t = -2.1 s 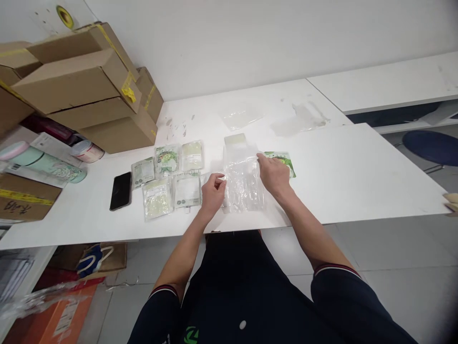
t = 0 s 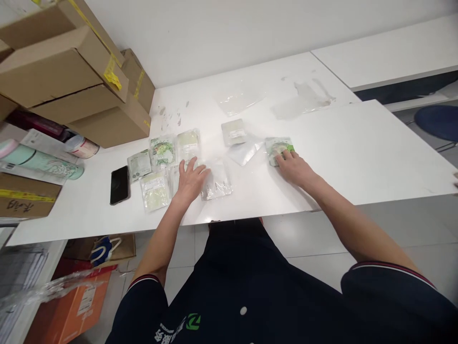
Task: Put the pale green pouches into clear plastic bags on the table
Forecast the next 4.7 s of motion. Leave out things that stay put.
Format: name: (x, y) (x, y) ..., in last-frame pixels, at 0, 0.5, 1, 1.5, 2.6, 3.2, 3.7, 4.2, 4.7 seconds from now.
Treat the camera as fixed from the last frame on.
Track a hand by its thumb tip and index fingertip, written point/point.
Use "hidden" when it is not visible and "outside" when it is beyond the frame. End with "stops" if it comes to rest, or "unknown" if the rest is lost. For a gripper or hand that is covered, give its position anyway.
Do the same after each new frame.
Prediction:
clear plastic bag: (256, 170) (256, 170) (256, 170) (256, 170) (277, 154) (280, 169) (272, 161) (263, 165) (257, 159)
green printed pouch with white back: (280, 151) (373, 151) (290, 163) (265, 187) (274, 171) (281, 176) (272, 163) (263, 166) (257, 160)
bagged silver pouch: (216, 180) (216, 180) (216, 180) (216, 180) (216, 180) (207, 192) (202, 173) stops
left hand: (198, 178)/(213, 170) (199, 176)/(212, 172) (254, 190)/(260, 195) (256, 196)/(261, 198) (246, 181)/(264, 165) (251, 168)/(264, 165) (263, 178)/(268, 166) (243, 165)/(252, 154) (259, 167)/(264, 156)
right hand: (277, 165)/(274, 154) (379, 159)/(379, 148) (317, 159)/(312, 161) (271, 182)/(276, 185) (283, 161)/(284, 158) (289, 182)/(285, 182) (279, 165)/(285, 154) (278, 178)/(270, 164) (259, 179)/(261, 163)

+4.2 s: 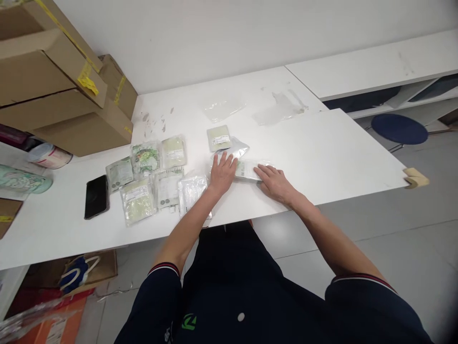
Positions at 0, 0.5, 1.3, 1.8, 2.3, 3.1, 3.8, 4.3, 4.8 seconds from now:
clear plastic bag: (247, 170) (241, 164) (220, 181) (220, 177) stops
green printed pouch with white back: (247, 171) (240, 165) (220, 181) (219, 176) stops
clear plastic bag: (273, 113) (273, 113) (273, 113) (271, 111) (274, 104) (256, 180) (286, 149) (276, 161) (270, 143)
pale green pouch with silver back: (235, 150) (235, 150) (235, 150) (235, 150) (235, 150) (236, 151) (237, 152) (236, 146) (283, 166)
left hand: (229, 170)/(237, 159) (243, 171)/(248, 161) (212, 186)/(213, 173) (229, 170)/(230, 167) (232, 172)/(235, 168) (223, 163)/(219, 170) (242, 169)/(236, 161) (240, 161)/(241, 163) (255, 149)/(255, 157)
right hand: (262, 182)/(254, 169) (244, 184)/(245, 167) (226, 169)/(233, 157) (258, 125)/(264, 115) (302, 83)/(296, 93) (272, 148)/(278, 152) (305, 169)/(312, 167) (305, 178)/(311, 175) (307, 160)/(300, 159)

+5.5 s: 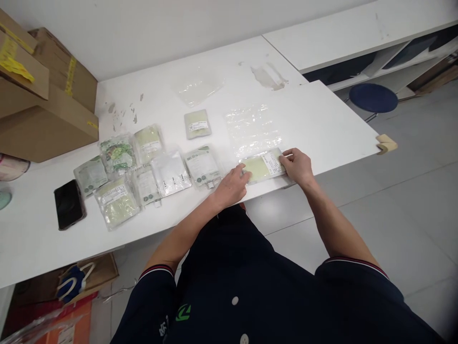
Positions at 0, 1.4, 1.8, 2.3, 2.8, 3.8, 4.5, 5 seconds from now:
clear plastic bag: (255, 139) (255, 145) (254, 145) (251, 139) (251, 139) (246, 157) (244, 166) (257, 138)
pale green pouch with silver back: (263, 166) (251, 156) (248, 153) (250, 140) (251, 139) (246, 156) (243, 162) (256, 135)
left hand: (239, 184)/(250, 176) (234, 143)/(234, 142) (230, 144)/(237, 143) (237, 134)/(233, 137) (237, 134)/(237, 135) (246, 149)/(246, 148) (234, 144)/(244, 147) (202, 139)/(212, 129)
right hand: (279, 158)/(280, 158) (261, 152)/(262, 144) (266, 162)/(255, 159) (263, 134)/(257, 128) (261, 146)/(252, 141) (254, 139)/(248, 139) (253, 142)/(246, 139) (267, 150)/(252, 149)

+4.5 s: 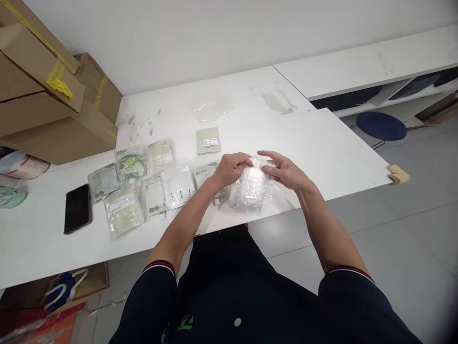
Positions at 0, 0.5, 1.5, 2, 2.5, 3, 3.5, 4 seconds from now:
clear plastic bag: (252, 184) (266, 157) stops
pale green pouch with silver back: (252, 183) (265, 156) stops
pale green pouch with white label: (208, 140) (208, 140) (208, 142) (170, 121) (166, 128) (201, 149) (213, 150) (217, 150)
clear plastic bag: (213, 107) (213, 107) (202, 110) (232, 91) (211, 139) (216, 131) stops
left hand: (245, 164)/(254, 167) (213, 155)/(223, 146) (206, 153)/(207, 145) (154, 133)/(163, 133) (160, 149)/(161, 137) (195, 160)/(202, 149) (224, 154)/(229, 156) (200, 160)/(210, 150)
right hand: (264, 164)/(256, 159) (276, 170)/(261, 168) (207, 115)/(211, 122) (253, 55)/(240, 55) (227, 155)/(224, 156) (237, 152)/(230, 151) (230, 155)/(226, 139) (233, 155)/(224, 148)

